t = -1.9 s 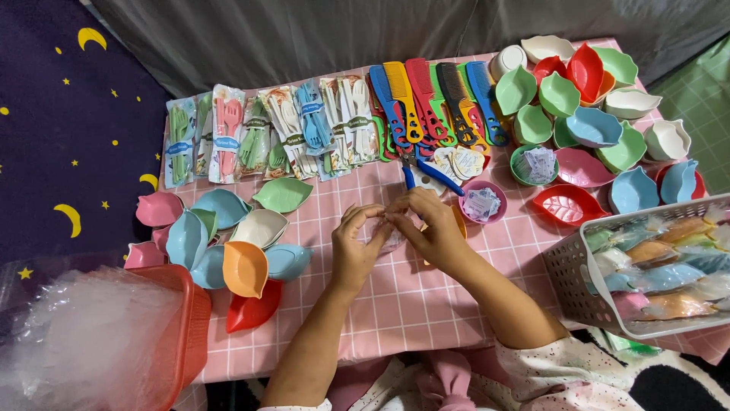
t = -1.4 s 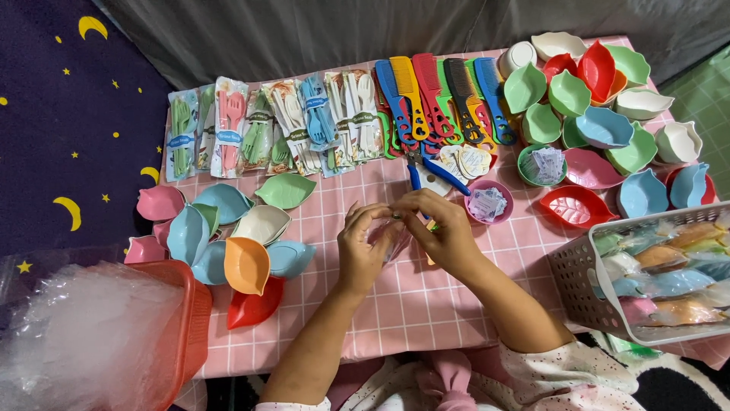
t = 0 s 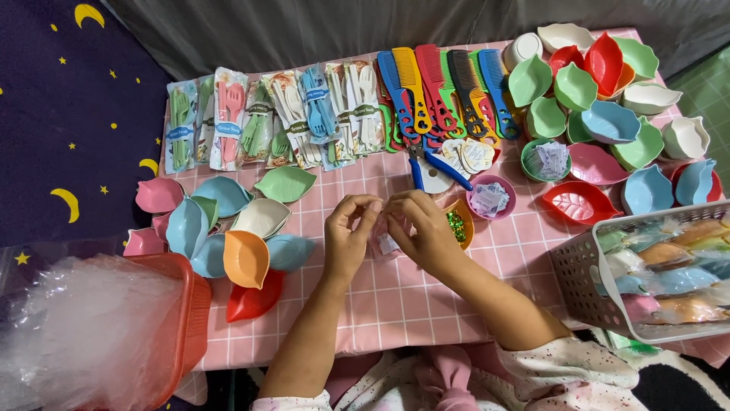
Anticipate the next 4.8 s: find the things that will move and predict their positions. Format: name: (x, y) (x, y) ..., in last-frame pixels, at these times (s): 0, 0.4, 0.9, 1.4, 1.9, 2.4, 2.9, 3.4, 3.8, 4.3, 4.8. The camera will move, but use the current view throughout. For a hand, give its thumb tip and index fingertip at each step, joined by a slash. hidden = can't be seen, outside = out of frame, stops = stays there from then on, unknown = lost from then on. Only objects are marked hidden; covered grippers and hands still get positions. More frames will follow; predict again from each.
pink leaf dish in a clear bag with twist tie: (386, 236) (386, 244) (391, 239) (382, 244) (395, 236) (393, 229) (367, 199) (375, 203) (382, 206) (385, 225) (396, 232)
left hand: (380, 203)/(382, 200) (377, 204)/(374, 206) (382, 209)/(377, 217) (380, 206)/(380, 207) (398, 214)/(391, 201) (392, 211)/(393, 207) (386, 217)/(372, 219) (386, 217)/(383, 219) (381, 217)/(381, 218) (385, 210)/(386, 207) (391, 211)/(391, 212)
right hand: (387, 216)/(387, 214) (380, 218)/(389, 216) (383, 223)/(390, 223) (382, 220)/(388, 221) (398, 199)/(394, 199) (400, 198)/(393, 190) (389, 237)/(390, 243) (393, 233)/(391, 241) (398, 221)/(392, 213) (395, 216)/(393, 207) (396, 215)/(393, 212)

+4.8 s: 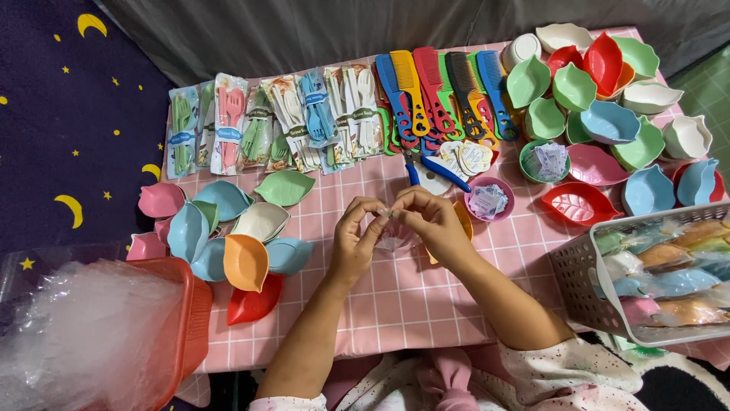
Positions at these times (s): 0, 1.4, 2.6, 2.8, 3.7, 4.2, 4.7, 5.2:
pink leaf dish in a clear bag with twist tie: (392, 234) (390, 237) (390, 236) (387, 237) (381, 239) (381, 236) (382, 225) (370, 218)
left hand: (387, 213)/(387, 214) (399, 226)/(399, 218) (370, 204)/(372, 195) (368, 205)/(370, 202) (365, 202)/(365, 209) (357, 200)/(360, 204) (342, 195)/(346, 197) (321, 193)/(326, 194)
right hand: (393, 217)/(389, 215) (391, 216)/(385, 213) (385, 217)/(383, 210) (384, 220)/(380, 212) (373, 220)/(376, 211) (366, 230)/(370, 209) (396, 204)/(387, 192) (400, 202)/(394, 190)

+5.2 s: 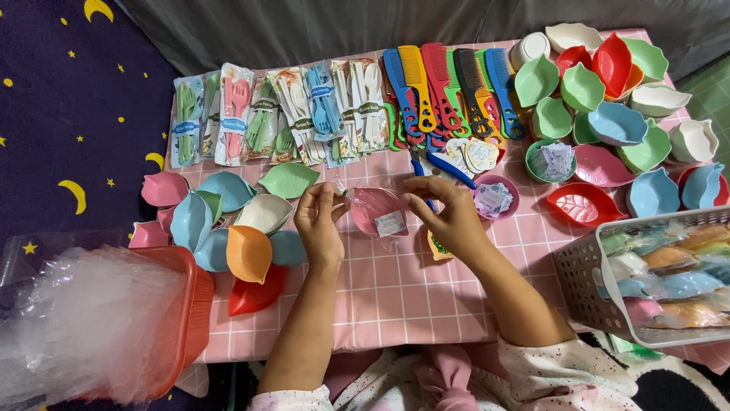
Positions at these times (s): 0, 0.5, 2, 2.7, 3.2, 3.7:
pink leaf dish in a clear bag with twist tie: (376, 212) (400, 166) (456, 235) (499, 276) (507, 272) hidden
left hand: (327, 185)/(332, 187) (366, 201)/(364, 184) (443, 267)/(434, 266) (467, 298)/(472, 252) (452, 270)/(473, 260) (383, 240)/(400, 223)
right hand: (408, 197)/(402, 185) (428, 182)/(424, 176) (494, 226)/(470, 224) (518, 274)/(513, 278) (560, 271)/(549, 231) unknown

